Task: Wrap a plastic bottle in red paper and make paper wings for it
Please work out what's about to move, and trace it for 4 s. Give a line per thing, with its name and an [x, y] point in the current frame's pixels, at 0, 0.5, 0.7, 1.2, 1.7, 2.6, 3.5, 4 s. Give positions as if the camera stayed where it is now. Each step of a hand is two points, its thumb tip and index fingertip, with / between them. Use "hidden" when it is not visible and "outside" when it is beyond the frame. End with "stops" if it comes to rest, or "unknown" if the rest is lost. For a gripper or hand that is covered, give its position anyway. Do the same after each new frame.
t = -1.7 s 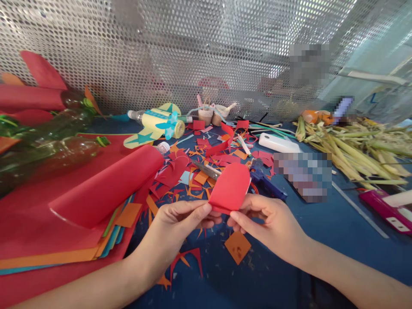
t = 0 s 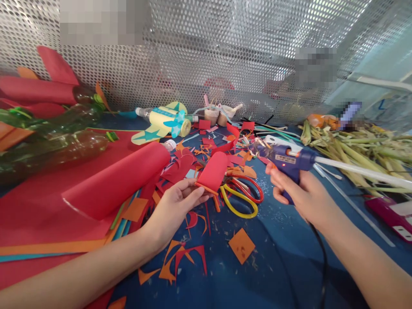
red paper wing with orange strip: [212, 173] [211, 172] [215, 170] [222, 173] [225, 176] [224, 177] [227, 179] [228, 179]
blue hot glue gun: [286, 160] [282, 182] [262, 206] [254, 206] [253, 205] [254, 206] [256, 208] [257, 208]
left hand: [207, 186]/[209, 183] [207, 186]/[208, 185] [209, 189]/[208, 186] [212, 194]/[210, 189] [212, 195]/[212, 189] [213, 196]/[215, 190] [214, 199]/[217, 193] [215, 201]/[216, 191]
right hand: [269, 168]/[272, 179] [262, 193]/[255, 199] [249, 221]/[242, 207] [244, 223]/[242, 225] [244, 223]/[243, 227] [245, 221]/[246, 229] [246, 222]/[243, 220] [247, 224]/[244, 225]

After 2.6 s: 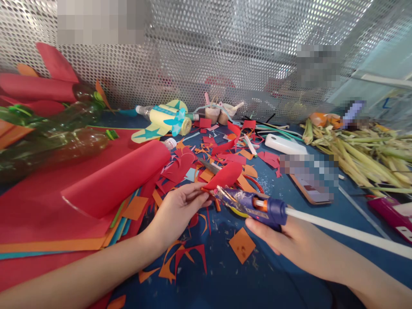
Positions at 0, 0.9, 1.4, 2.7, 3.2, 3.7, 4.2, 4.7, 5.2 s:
red paper wing with orange strip: [225, 176] [228, 178] [229, 178] [216, 171] [212, 168] [212, 169] [218, 169] [236, 199] [229, 199]
blue hot glue gun: [255, 205] [257, 207] [258, 208] [263, 205] [266, 203] [268, 170] [279, 176] stops
left hand: [213, 195]/[216, 188] [215, 198]/[217, 191] [216, 200]/[216, 190] [208, 188]/[211, 185] [205, 184]/[207, 183] [208, 184]/[205, 185] [214, 188]/[209, 187] [237, 223]/[233, 213] [239, 223]/[233, 211]
right hand: [246, 221]/[247, 229] [247, 222]/[244, 219] [248, 223]/[245, 224] [253, 219]/[249, 211] [254, 220]/[256, 226] [264, 179]/[269, 175] [266, 179]/[266, 175] [236, 224]/[235, 219] [238, 217]/[236, 217]

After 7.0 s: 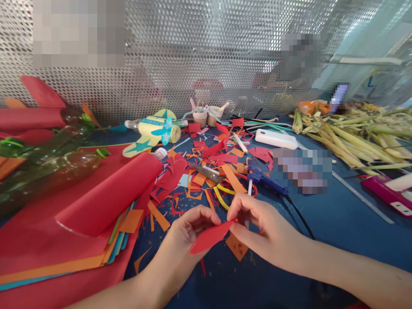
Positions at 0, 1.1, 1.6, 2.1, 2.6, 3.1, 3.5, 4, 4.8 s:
red paper wing with orange strip: [212, 236] [219, 194] [218, 188] [219, 187] [221, 179] [220, 229] [222, 217] [224, 218] [224, 222]
bottle wrapped in red paper: [113, 194] [113, 194] [113, 194] [113, 194] [113, 194] [113, 194] [113, 194] [113, 190] [136, 161]
left hand: [228, 232]/[220, 227] [222, 215]/[223, 216] [222, 217]/[216, 210] [216, 209]/[220, 208] [215, 203]/[213, 196] [209, 204]/[206, 202] [170, 174]/[172, 159] [142, 178]/[126, 150] [151, 170]/[146, 138]
right hand: [233, 226]/[233, 227] [231, 218]/[234, 197] [231, 214]/[228, 217] [230, 211]/[230, 209] [231, 206]/[232, 206] [233, 204]/[228, 197] [236, 199]/[230, 196] [233, 202]/[231, 202] [232, 201]/[230, 203]

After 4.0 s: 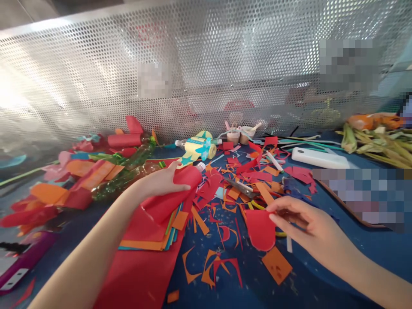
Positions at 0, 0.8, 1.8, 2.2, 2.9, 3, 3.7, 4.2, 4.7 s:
red paper wing with orange strip: [261, 229] [262, 232] [250, 228] [230, 215] [220, 216] stops
red paper wing: [210, 186] [210, 186] [210, 186] [210, 186] [210, 186] [210, 186] [216, 177] [217, 170] [248, 196]
bottle wrapped in red paper: [175, 191] [191, 171] [180, 174] stops
left hand: [192, 184]/[180, 162] [197, 179]/[195, 154] [186, 175]/[184, 153] [216, 194]/[220, 188] [207, 187]/[203, 188] [206, 186]/[204, 188] [209, 180]/[214, 174] [207, 172]/[203, 157] [230, 189]/[230, 191]
right hand: [271, 215]/[268, 216] [269, 214]/[267, 216] [260, 205]/[253, 204] [236, 197]/[229, 198] [219, 192]/[214, 192] [222, 185]/[218, 187] [245, 177]/[243, 182] [241, 175]/[238, 171] [241, 182]/[241, 183]

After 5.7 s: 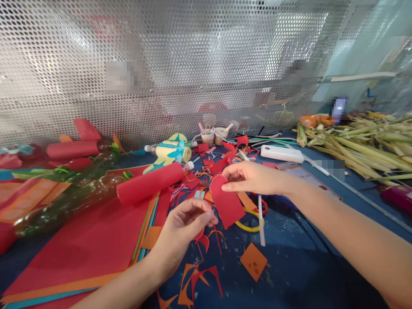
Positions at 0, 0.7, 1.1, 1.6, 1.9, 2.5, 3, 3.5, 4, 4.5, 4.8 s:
red paper wing: [227, 202] [227, 207] [200, 199] [198, 203] [197, 206] [193, 203] [191, 198] [191, 196] [189, 195] [189, 192] [194, 193]
narrow orange paper strip: hidden hidden [222, 216] [218, 219] [213, 212] [210, 206] [204, 213] [206, 215] [206, 211] [217, 222] [217, 231]
left hand: [214, 213]/[210, 216] [208, 207]/[210, 208] [197, 194]/[195, 195] [195, 196]/[196, 193] [197, 199]/[199, 197] [200, 200]/[202, 196] [197, 200]/[193, 195] [208, 208]/[199, 192] [208, 208]/[202, 191] [196, 198]/[193, 197] [195, 198]/[191, 196]
right hand: [221, 191]/[223, 190] [221, 193]/[221, 192] [217, 187]/[215, 191] [224, 215]/[223, 220] [222, 209]/[218, 212] [218, 203]/[217, 201] [211, 209]/[213, 208] [213, 210]/[213, 209] [213, 206]/[215, 203] [225, 215]/[224, 215] [230, 188]/[229, 191]

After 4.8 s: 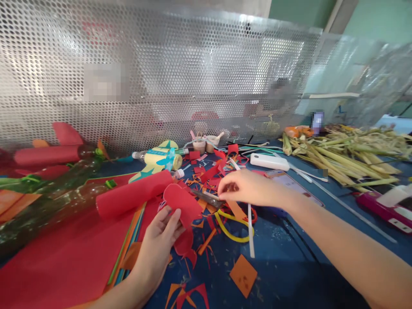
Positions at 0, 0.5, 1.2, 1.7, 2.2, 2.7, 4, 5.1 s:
red paper wing: [182, 204] [185, 203] [186, 203] [187, 203] [189, 204] stops
blue hot glue gun: [274, 210] [260, 198] [238, 224] [230, 246] [231, 245] [230, 241] [226, 252] [225, 253]
left hand: [184, 210]/[180, 207] [188, 209]/[185, 208] [190, 212]/[190, 207] [193, 213]/[194, 206] [194, 215]/[196, 211] [194, 216]/[196, 212] [193, 217]/[191, 223] [193, 216]/[192, 222]
right hand: [220, 197]/[219, 201] [266, 208]/[266, 200] [230, 240]/[227, 237] [225, 256]/[224, 256] [228, 257]/[221, 240] [226, 252]/[223, 246] [224, 259]/[229, 264] [222, 261]/[226, 265]

